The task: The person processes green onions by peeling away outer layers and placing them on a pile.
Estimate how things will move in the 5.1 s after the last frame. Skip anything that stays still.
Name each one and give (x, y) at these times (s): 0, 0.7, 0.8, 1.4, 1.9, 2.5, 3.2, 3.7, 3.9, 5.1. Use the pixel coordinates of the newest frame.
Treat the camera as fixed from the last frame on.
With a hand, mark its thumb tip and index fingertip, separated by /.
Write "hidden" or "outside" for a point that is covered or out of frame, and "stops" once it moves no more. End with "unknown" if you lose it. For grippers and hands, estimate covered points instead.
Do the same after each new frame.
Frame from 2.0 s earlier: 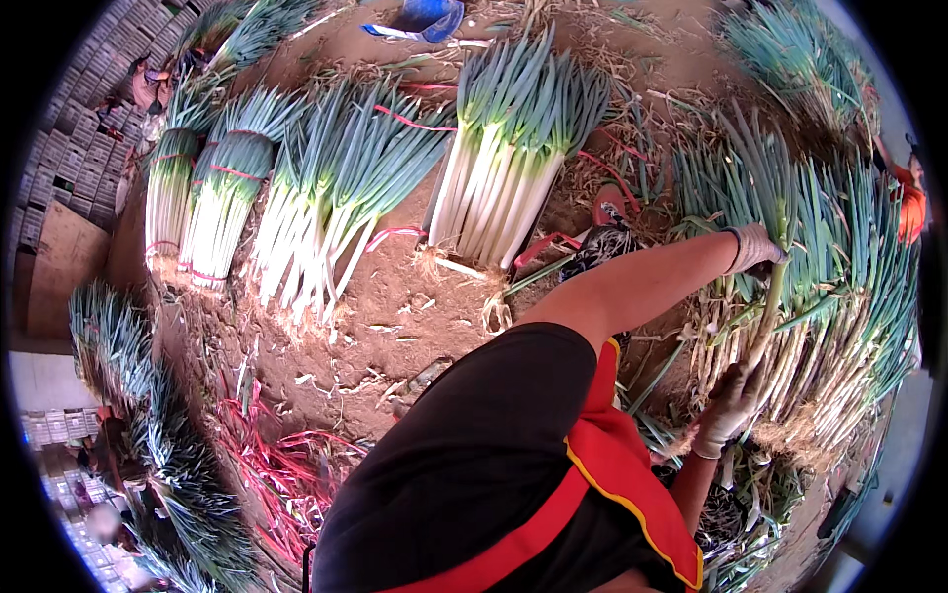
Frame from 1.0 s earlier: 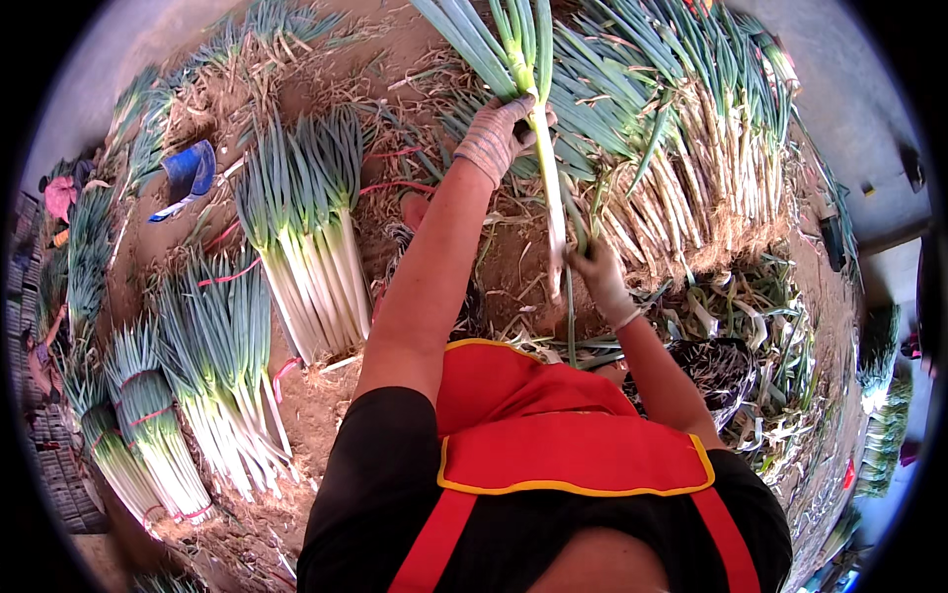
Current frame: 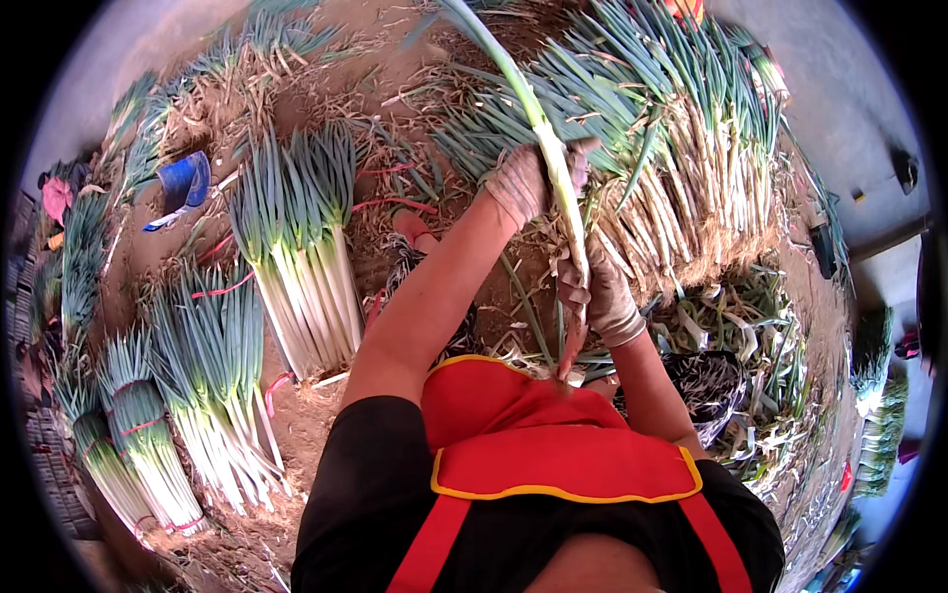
thick green onion: (552, 151) (547, 152) (536, 148) (486, 134) (502, 143) (510, 131) (463, 124) (487, 110) (479, 115) (334, 252)
left hand: (563, 134)/(594, 147) (535, 108)/(562, 108) (528, 108)/(548, 107) (476, 91)/(489, 84) (490, 101)/(490, 100) (512, 118)/(516, 127) (462, 104)/(465, 111) (493, 103)/(494, 109) (482, 96)/(482, 102) (356, 296)/(336, 295)
right hand: (598, 236)/(566, 250) (569, 177)/(538, 185) (549, 192)/(531, 187) (548, 359)/(554, 359) (567, 337)/(570, 324) (576, 230)/(546, 243) (589, 357)/(586, 326) (544, 227)/(535, 221) (543, 241)/(537, 244) (566, 297)/(563, 293)

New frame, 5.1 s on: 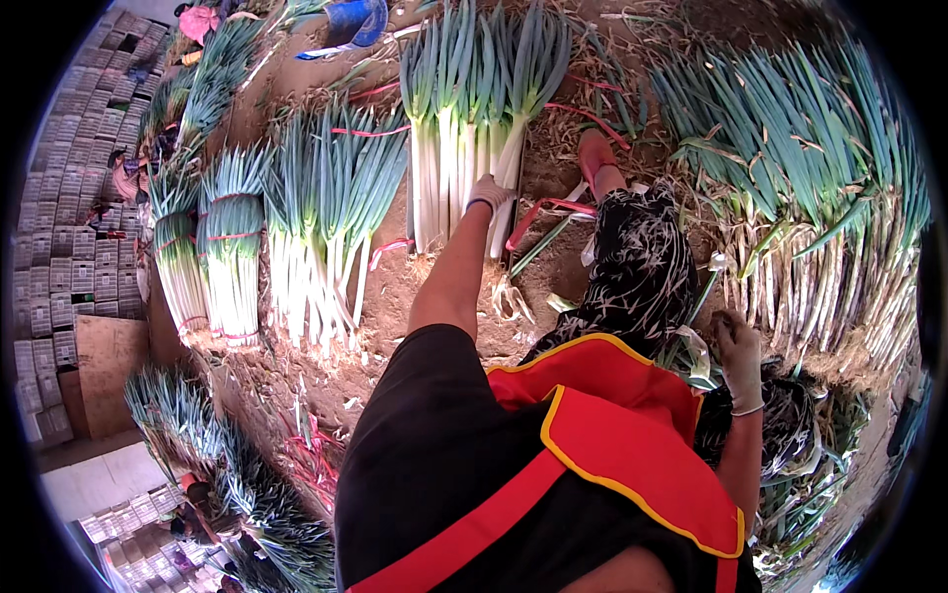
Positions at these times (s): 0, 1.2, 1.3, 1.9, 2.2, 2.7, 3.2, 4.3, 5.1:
bunch of onion peels and leaves: hidden hidden hidden hidden hidden hidden hidden (713, 333) (782, 482)
left hand: (516, 193)/(494, 182) (509, 164)/(499, 159) (517, 181)/(506, 175) (506, 214)/(493, 198) (509, 209)/(495, 189) (514, 228)/(500, 209) (484, 210)/(469, 198) (488, 220)/(477, 195) (722, 156)/(725, 141)
right hand: (721, 322)/(719, 315) (710, 323)/(710, 319) (709, 327)/(709, 322) (702, 331)/(703, 324) (696, 331)/(698, 323) (695, 335)/(697, 324) (693, 337)/(694, 328) (684, 340)/(686, 329) (742, 423)/(749, 418)

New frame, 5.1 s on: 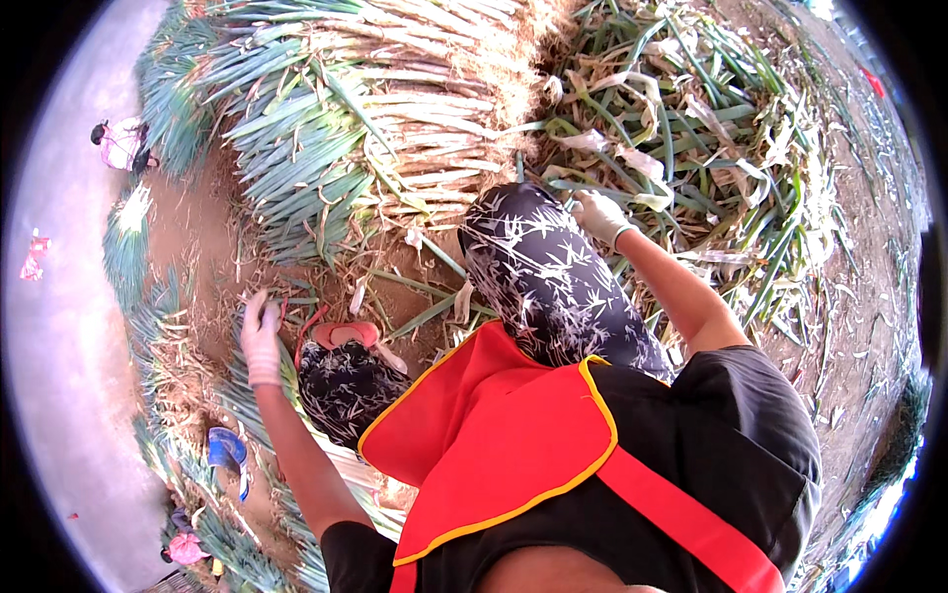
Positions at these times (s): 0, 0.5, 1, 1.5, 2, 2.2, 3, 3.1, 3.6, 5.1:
bunch of onion peels and leaves: (630, 160) (602, 158) (602, 158) (602, 158) (602, 158) (602, 158) hidden hidden hidden hidden
handful of loose onion leaves: (452, 301) (452, 301) (452, 301) (452, 301) (526, 226) (536, 221) (756, 331) (740, 315) hidden hidden
left hand: (272, 309)/(267, 297) (327, 297)/(324, 288) (330, 288)/(326, 275) (323, 296)/(317, 283) (322, 290)/(320, 277) (325, 296)/(323, 284) (331, 285)/(334, 278) (325, 283)/(328, 275) (257, 227)/(265, 207) (287, 158)/(296, 154)
right hand: (573, 212)/(574, 196) (547, 178)/(549, 148) (653, 273)/(656, 272) (506, 272)/(487, 263) (526, 249)/(522, 244) (580, 231)/(579, 231) (724, 361)/(725, 354) (700, 356)/(703, 350) (655, 250)/(657, 249) (364, 190)/(365, 179)

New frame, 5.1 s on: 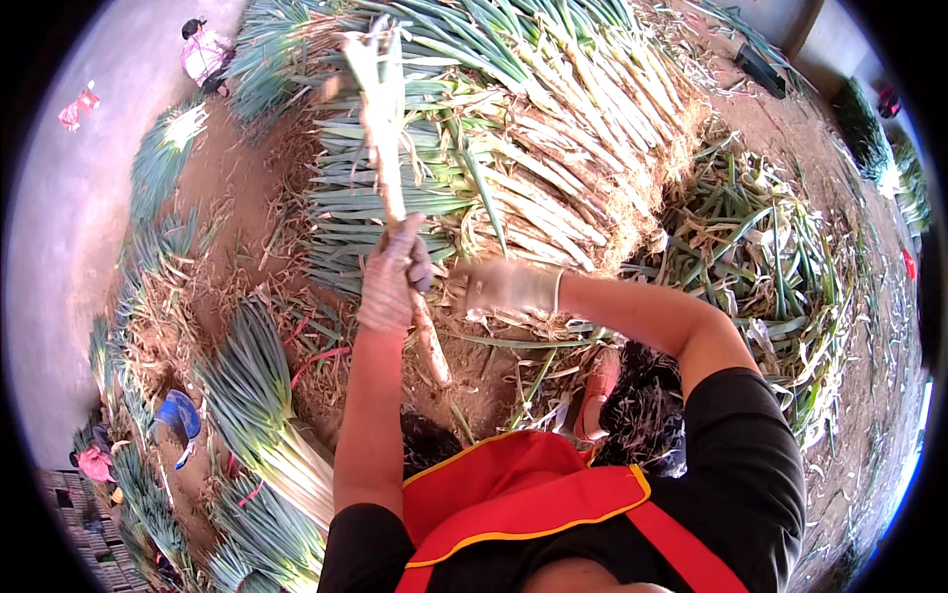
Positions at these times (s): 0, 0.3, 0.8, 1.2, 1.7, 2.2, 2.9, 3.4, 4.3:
green onion with brown skin: (391, 193) (322, 214) (402, 266) (348, 362) stops
slender green onion: (545, 122) (545, 122) (537, 133) (368, 213) (299, 353) (278, 360) (249, 370) (232, 381) (276, 366)
left hand: (410, 226)/(418, 222) (348, 242)/(363, 224) (409, 280)/(398, 265) (370, 244)/(378, 236) (310, 295)/(319, 274) (258, 308)/(271, 295) (279, 302)/(293, 297) (419, 350)/(426, 356) (252, 317)/(270, 290)
right hand: (464, 285)/(465, 270) (580, 162)/(599, 145) (584, 176)/(594, 160) (477, 255)/(481, 237) (321, 313)/(335, 283) (482, 393)/(485, 379) (430, 391)/(426, 377) (411, 379)/(416, 352) (396, 374)/(399, 359)

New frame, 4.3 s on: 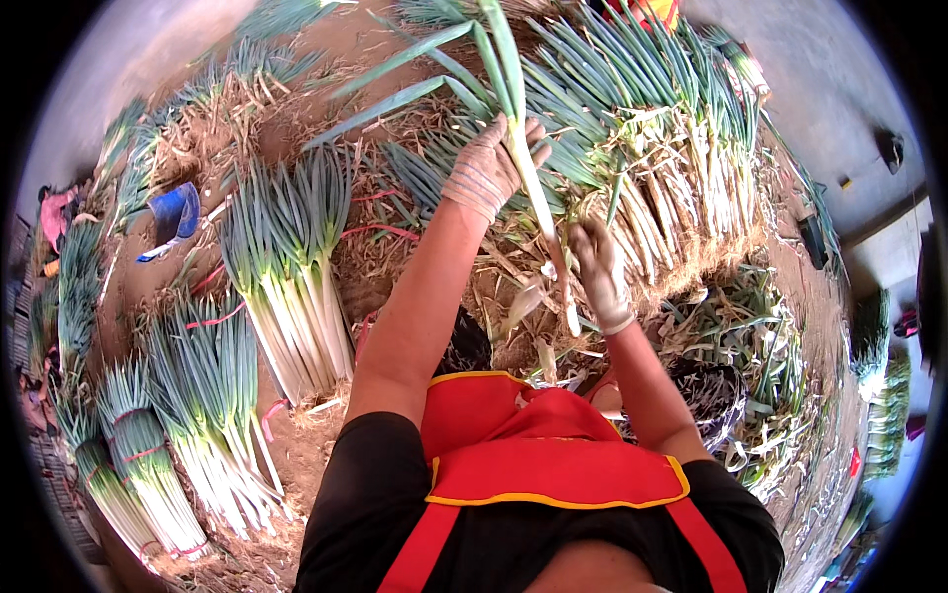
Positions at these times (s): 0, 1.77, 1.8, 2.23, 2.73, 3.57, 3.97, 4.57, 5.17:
slender green onion: (520, 153) (489, 170) (496, 171) (497, 156) (506, 158) (458, 155) (443, 147) (526, 167) (521, 176)
left hand: (495, 117)/(515, 116) (457, 96)/(499, 108) (456, 97)/(502, 106) (478, 102)/(498, 97) (482, 107)/(510, 113) (413, 94)/(443, 89) (417, 95)/(451, 98) (499, 113)/(541, 117) (510, 112)/(546, 127)
right hand: (570, 230)/(567, 226) (549, 233)/(540, 228) (539, 230)/(536, 223) (541, 212)/(535, 215) (542, 210)/(541, 207) (539, 332)/(532, 334) (588, 298)/(572, 293) (547, 193)/(535, 186) (523, 153)/(529, 151)

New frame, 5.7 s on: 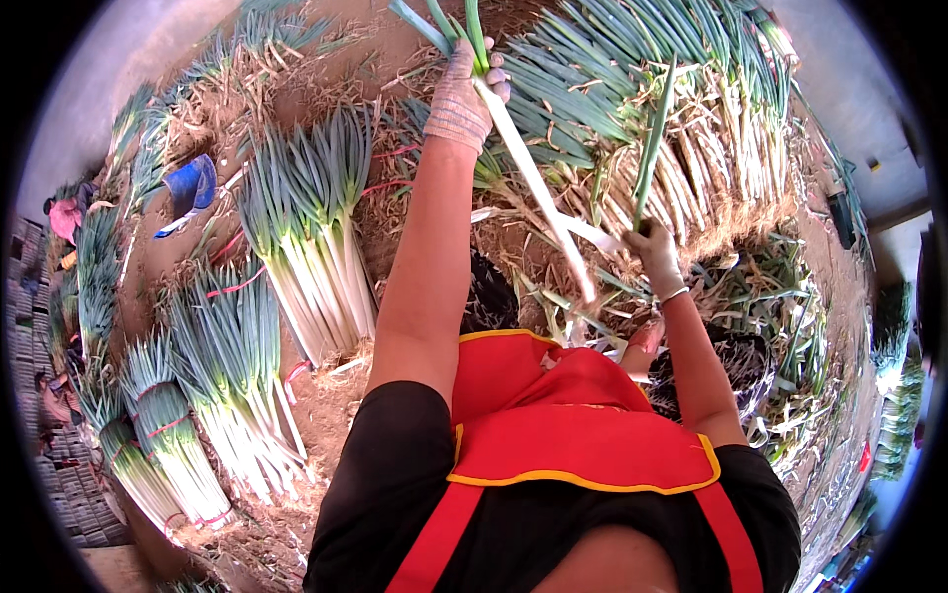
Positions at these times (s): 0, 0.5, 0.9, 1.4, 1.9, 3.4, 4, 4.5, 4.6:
slender green onion: (493, 107) (509, 111) (520, 97) (478, 97) (476, 93) (385, 68) (297, 241) (290, 267) (290, 267)
left hand: (451, 43)/(486, 44) (448, 45)/(502, 40) (510, 54)/(523, 61) (451, 43)/(477, 49) (454, 40)/(465, 48) (366, 60)/(374, 62) (316, 269)/(302, 265) (343, 312)/(336, 310) (343, 310)/(337, 308)
right hand: (623, 231)/(631, 225) (579, 170)/(557, 172) (570, 148)/(565, 149) (575, 302)/(576, 301) (572, 252)/(568, 225) (589, 313)/(588, 311) (579, 332)/(580, 329) (581, 290)/(586, 277) (578, 274)/(583, 260)

